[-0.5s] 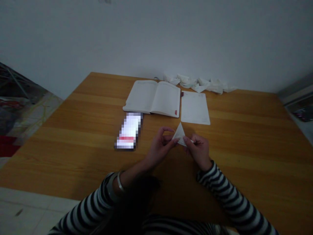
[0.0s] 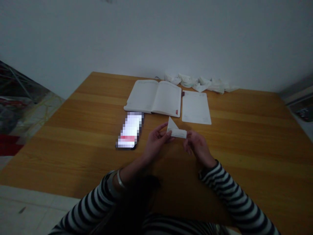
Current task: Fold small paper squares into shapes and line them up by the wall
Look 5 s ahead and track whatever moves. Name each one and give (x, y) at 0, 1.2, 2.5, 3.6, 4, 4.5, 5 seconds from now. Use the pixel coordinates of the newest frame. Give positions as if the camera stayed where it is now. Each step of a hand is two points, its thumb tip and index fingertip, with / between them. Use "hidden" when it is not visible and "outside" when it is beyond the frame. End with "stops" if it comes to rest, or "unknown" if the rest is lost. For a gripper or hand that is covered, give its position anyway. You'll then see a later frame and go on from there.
folded white paper: (175, 130) (174, 134) (179, 134) stops
left hand: (175, 133)/(171, 124) (171, 129)/(172, 134) (175, 132)/(175, 130) (174, 132)/(180, 136) stops
right hand: (190, 134)/(183, 138) (182, 137)/(183, 151) (179, 139)/(183, 136) (180, 137)/(175, 138) (180, 137)/(176, 140) (180, 137)/(174, 137) (180, 137)/(175, 140)

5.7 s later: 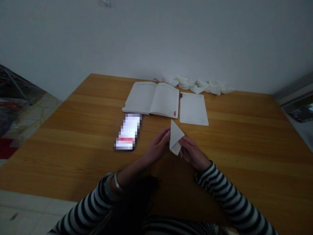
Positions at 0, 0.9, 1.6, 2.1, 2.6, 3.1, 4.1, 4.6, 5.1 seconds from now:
folded white paper: (175, 137) (175, 143) (179, 155) (178, 152) (178, 154) (179, 154) (168, 156) (166, 159) (166, 160)
left hand: (172, 133)/(176, 130) (172, 137)/(168, 126) (172, 144)/(177, 144) (172, 142)/(175, 129) (170, 136)/(175, 140) (175, 146)/(171, 154) (165, 145)/(164, 131) (160, 147)/(161, 141) (162, 148)/(166, 142)
right hand: (178, 139)/(172, 141) (181, 142)/(174, 138) (183, 140)/(179, 140) (186, 137)/(185, 141) (183, 141)/(179, 143) (184, 140)/(179, 145) (172, 149)/(168, 139) (176, 151)/(164, 146) (175, 152)/(164, 145)

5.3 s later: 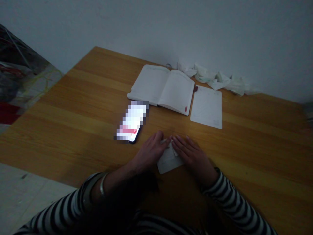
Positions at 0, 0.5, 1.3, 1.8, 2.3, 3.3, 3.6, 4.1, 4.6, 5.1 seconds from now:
folded white paper: (169, 159) (169, 159) (174, 156) (170, 160) (183, 143) (176, 144) stops
left hand: (164, 147)/(172, 139) (163, 147)/(171, 138) (165, 147)/(171, 137) (168, 145)/(167, 145) (179, 142)/(180, 123) (172, 141)/(177, 136) (172, 142)/(175, 137) (170, 151)/(178, 141) (168, 151)/(175, 141) (170, 154)/(175, 141)
right hand: (181, 153)/(170, 144) (181, 165)/(172, 150) (189, 166)/(187, 150) (177, 148)/(174, 142) (186, 140)/(182, 135) (183, 141)/(179, 135) (183, 143)/(177, 140) (178, 154)/(176, 142) (180, 153)/(178, 145) (182, 155)/(178, 144)

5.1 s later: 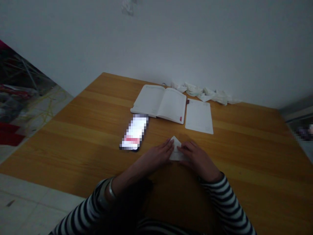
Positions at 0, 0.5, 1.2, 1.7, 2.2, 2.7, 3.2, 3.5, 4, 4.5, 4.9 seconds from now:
folded white paper: (175, 149) (175, 148) (176, 148) (175, 147) (176, 148) (177, 146) (180, 144) (178, 140) (177, 145) (174, 142) (175, 140)
left hand: (170, 160)/(174, 147) (170, 158)/(174, 146) (172, 159)/(174, 147) (169, 154)/(173, 152) (166, 144)/(166, 146) (164, 140)/(166, 133) (174, 150)/(176, 137) (171, 144)/(173, 133) (168, 141)/(169, 133) (166, 133)/(166, 128) (171, 150)/(182, 142)
right hand: (181, 160)/(176, 150) (181, 157)/(177, 152) (182, 158)/(179, 155) (184, 155)/(178, 154) (184, 149)/(184, 151) (186, 148)/(187, 149) (189, 147)/(188, 139) (177, 158)/(177, 145) (191, 161)/(185, 148) (180, 156)/(181, 143) (181, 156)/(179, 142)

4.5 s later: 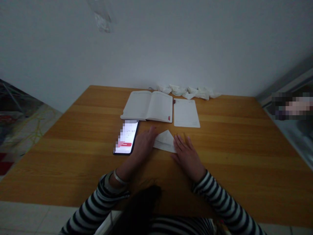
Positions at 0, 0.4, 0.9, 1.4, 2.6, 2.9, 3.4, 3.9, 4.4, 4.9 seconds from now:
folded white paper: (165, 141) (166, 139) (173, 149) (172, 151) (170, 155) (173, 154) (170, 153) (170, 153) (174, 148) (166, 146)
left hand: (157, 133)/(157, 129) (163, 149)/(172, 140) (168, 145)/(168, 145) (166, 149)/(166, 146) (167, 163)/(167, 145) (172, 173)/(173, 149) (159, 169)/(161, 150) (156, 167)/(159, 150) (174, 160)/(178, 143) (170, 144)/(169, 145)
right hand: (172, 153)/(172, 141) (173, 152)/(170, 140) (181, 143)/(179, 144) (178, 144)/(180, 147) (181, 164)/(176, 151) (185, 162)/(178, 150) (190, 156)/(185, 146) (185, 151)/(181, 138) (177, 145)/(174, 144) (172, 141)/(171, 143)

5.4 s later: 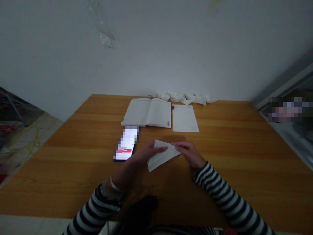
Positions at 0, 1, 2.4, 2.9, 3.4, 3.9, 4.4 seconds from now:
folded white paper: (162, 154) (163, 160) (174, 147) (175, 150) (175, 154) (171, 147) (169, 146)
left hand: (168, 149)/(167, 151) (169, 156)/(163, 159) (168, 145)/(168, 150) (164, 138)/(167, 151) (169, 150)/(169, 155) (164, 145)/(162, 149) (161, 148)/(159, 145)
right hand: (175, 148)/(171, 145) (171, 155)/(172, 159) (175, 146)/(174, 149) (174, 147)/(173, 150) (171, 150)/(173, 154) (178, 146)/(178, 152) (182, 144)/(181, 144)

